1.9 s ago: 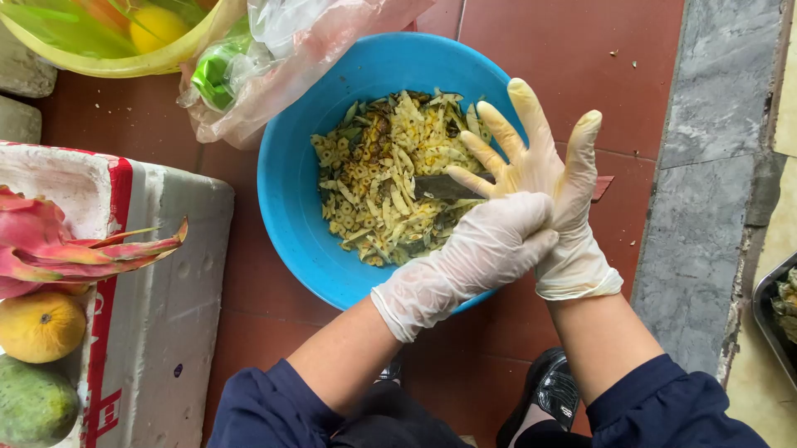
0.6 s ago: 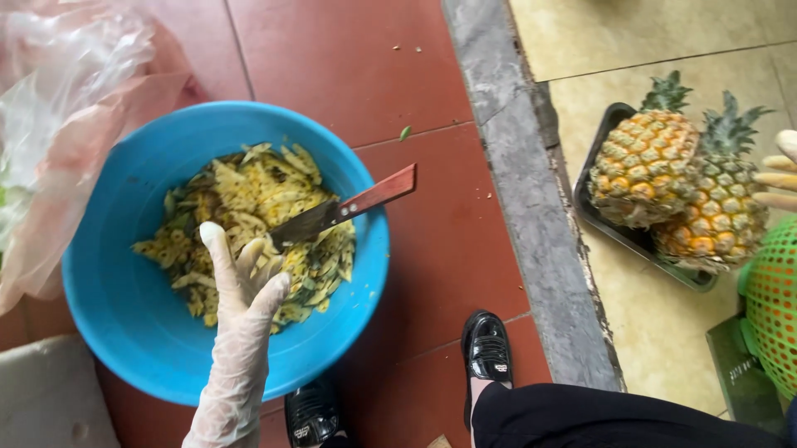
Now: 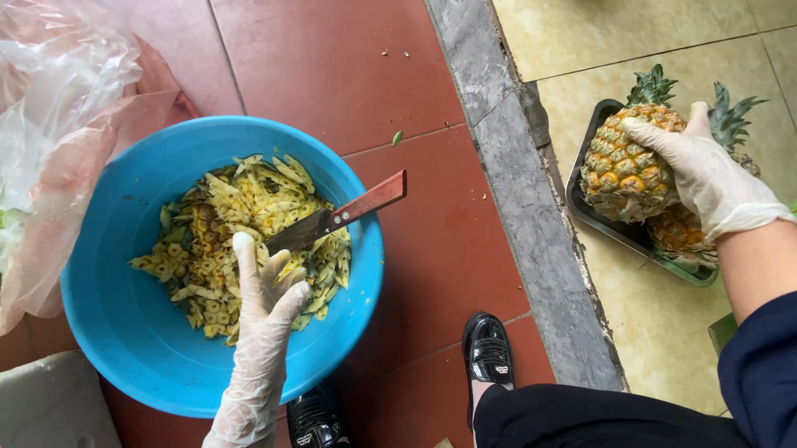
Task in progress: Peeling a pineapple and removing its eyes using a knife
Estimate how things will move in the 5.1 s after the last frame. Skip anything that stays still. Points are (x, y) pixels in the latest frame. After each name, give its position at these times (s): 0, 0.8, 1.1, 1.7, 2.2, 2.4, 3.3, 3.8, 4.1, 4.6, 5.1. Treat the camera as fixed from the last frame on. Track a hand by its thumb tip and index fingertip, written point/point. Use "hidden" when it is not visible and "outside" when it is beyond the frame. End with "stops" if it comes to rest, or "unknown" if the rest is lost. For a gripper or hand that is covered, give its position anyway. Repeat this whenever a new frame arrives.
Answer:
pineapple: (635, 159) (637, 115) (459, 195) (275, 273) (256, 311) (243, 321) (210, 335) (184, 365) (166, 386) (284, 309) (302, 307)
knife with reddish wooden handle: (334, 219) (334, 219) (334, 219) (334, 219) (348, 204) (360, 206) (266, 233) (73, 381) (211, 261) (311, 247) (289, 219)
left hand: (302, 289)/(241, 238) (310, 295)/(279, 237) (324, 332)/(286, 248) (186, 307)/(233, 271) (181, 307)/(232, 270) (166, 314)/(218, 276) (116, 372)/(169, 328) unknown
right hand: (620, 122)/(703, 105) (703, 99)/(644, 75) (476, 178)/(426, 128) (267, 273)/(265, 187) (366, 213)/(360, 193) (369, 210)/(377, 203) (275, 251)/(294, 241) (117, 393)/(160, 364) (210, 274)/(215, 269) (313, 261)/(347, 246) (273, 228)/(318, 227)

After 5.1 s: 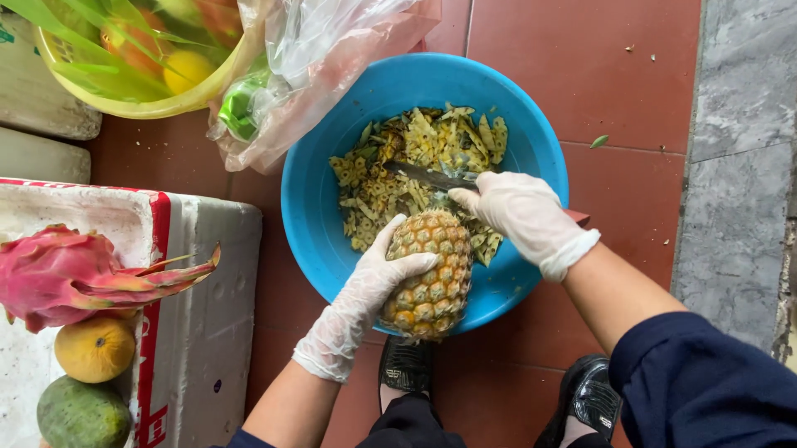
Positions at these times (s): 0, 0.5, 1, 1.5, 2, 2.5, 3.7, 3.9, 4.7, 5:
pineapple: (426, 269) (409, 258) (417, 256) (446, 260) (410, 269) (425, 285) (431, 270) (421, 264) (426, 264) (414, 268)
knife with reddish wooden handle: (463, 187) (470, 207) (466, 191) (486, 166) (475, 210) (433, 177) (453, 180) (457, 167) (488, 162) (482, 210)
left hand: (446, 256)/(411, 211) (426, 251)/(382, 202) (441, 246)/(403, 203) (344, 233)/(377, 193) (393, 233)/(408, 200) (424, 254)/(419, 220) (451, 253)/(420, 203) (442, 241)/(409, 202) (406, 245)/(398, 215) (366, 245)/(390, 232)
right hand: (451, 189)/(484, 206) (461, 213)/(502, 225) (454, 176)/(470, 214) (475, 228)/(455, 220) (489, 225)/(521, 227) (449, 184)/(479, 207) (443, 185)/(483, 195) (454, 174)/(464, 215) (494, 238)/(496, 223) (501, 228)/(533, 235)

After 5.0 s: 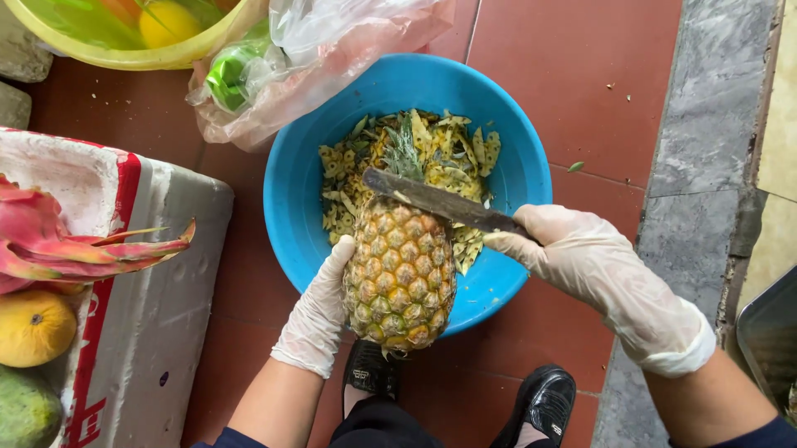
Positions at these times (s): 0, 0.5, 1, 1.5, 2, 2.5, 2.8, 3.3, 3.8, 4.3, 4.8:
pineapple: (400, 268) (410, 278) (406, 274) (416, 269) (455, 260) (412, 271) (404, 263) (410, 269) (421, 272) (433, 190) (413, 200)
knife with reddish wooden handle: (479, 217) (435, 176) (480, 218) (450, 179) (495, 170) (487, 218) (468, 201) (481, 220) (475, 165) (514, 118) (449, 172)
left hand: (356, 240)/(377, 229) (405, 249)/(403, 211) (420, 255)/(396, 212) (444, 252)/(417, 211) (372, 222)/(370, 175) (376, 240)/(406, 214) (387, 236)/(394, 210) (420, 243)/(406, 205) (438, 261)/(416, 201) (445, 237)/(439, 142) (387, 213)/(348, 188)
right hand: (495, 236)/(522, 247) (441, 183)/(467, 200) (476, 229)/(521, 242) (443, 182)/(465, 221) (498, 229)/(461, 230) (504, 238)/(546, 244) (462, 208)/(504, 227) (494, 226)/(529, 245) (478, 167)/(470, 209) (472, 178)/(483, 179) (431, 235)/(446, 200)

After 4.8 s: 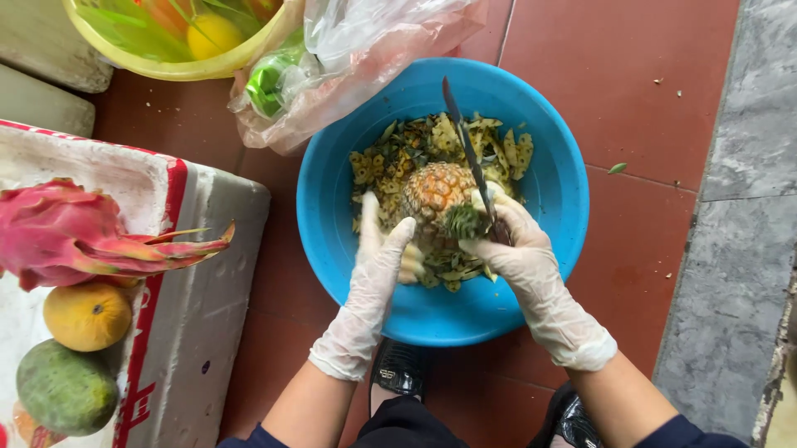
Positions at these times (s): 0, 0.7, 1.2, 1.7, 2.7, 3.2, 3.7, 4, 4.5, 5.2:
pineapple: (441, 203) (423, 224) (431, 207) (435, 201) (442, 220) (441, 224) (438, 219) (442, 216) (443, 195) (449, 196)
knife with reddish wooden handle: (478, 174) (530, 192) (466, 256) (472, 244) (461, 195) (454, 204) (468, 201) (485, 198) (481, 236) (453, 208)
left hand: (415, 215)/(377, 190) (425, 260)/(403, 247) (437, 242)/(406, 234) (437, 240)/(411, 227) (444, 264)/(395, 203) (445, 264)/(397, 200) (441, 263)/(394, 196) (437, 269)/(395, 201) (448, 229)/(421, 223) (446, 236)/(398, 189)
right hand: (458, 238)/(475, 203) (499, 237)/(497, 225) (476, 282)/(497, 270) (467, 259)/(504, 268) (463, 197)/(479, 217) (460, 214)/(488, 232) (475, 205)/(501, 231) (491, 199)/(503, 248) (488, 252)/(517, 259) (462, 217)/(494, 237)

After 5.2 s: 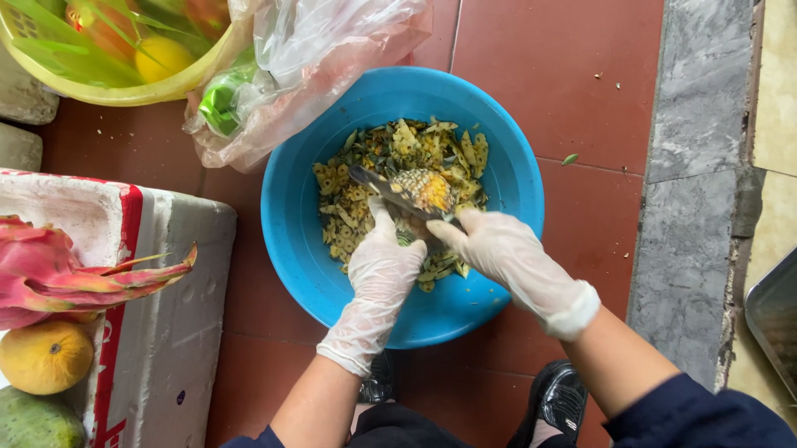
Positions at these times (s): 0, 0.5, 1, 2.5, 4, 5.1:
pineapple: (418, 202) (412, 216) (419, 212) (417, 224) (404, 209) (403, 210)
knife with reddish wooden handle: (423, 213) (438, 188) (444, 214) (447, 197) (453, 248) (443, 237)
left hand: (419, 241)/(368, 199) (417, 253)/(371, 202) (418, 252)/(374, 201) (419, 266)/(374, 210) (407, 245)/(357, 220) (407, 252)/(358, 222)
right hand: (433, 221)/(466, 238) (439, 188)/(466, 215) (448, 220)/(481, 236) (454, 198)/(475, 221) (468, 270)/(489, 265) (453, 248)/(479, 269)

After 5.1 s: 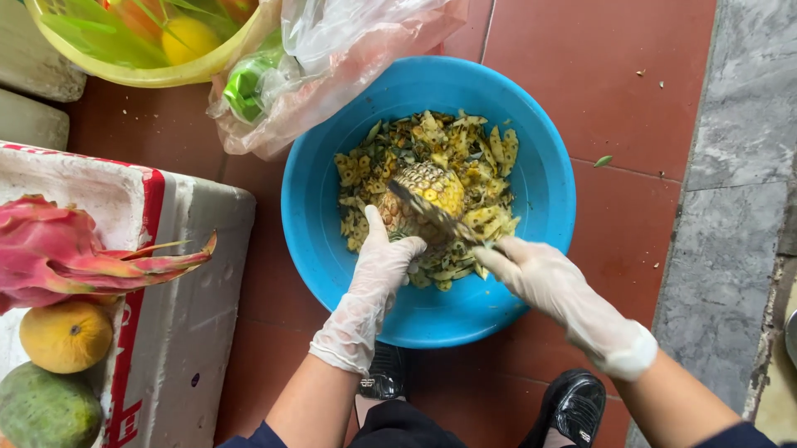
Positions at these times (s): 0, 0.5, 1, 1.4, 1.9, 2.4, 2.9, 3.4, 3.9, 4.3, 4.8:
knife with reddish wooden handle: (461, 231) (432, 190) (450, 179) (466, 211) (451, 176) (461, 188) (464, 239) (454, 224) (431, 170) (455, 227) (434, 183)
left hand: (423, 245)/(374, 211) (424, 244)/(374, 211) (416, 251)/(370, 211) (416, 255)/(372, 212) (416, 258)/(374, 213) (415, 250)/(367, 209) (422, 242)/(372, 199) (422, 233)/(379, 210) (422, 244)/(367, 200) (415, 240)/(363, 194) (421, 247)/(368, 201)
right hand: (470, 244)/(496, 266) (441, 205)/(467, 217) (451, 184)/(474, 212) (475, 228)/(498, 254) (450, 180)/(472, 230) (463, 189)/(477, 236) (469, 259)/(504, 266) (452, 238)/(488, 248) (429, 179)/(457, 207) (469, 246)/(493, 259) (440, 189)/(465, 220)

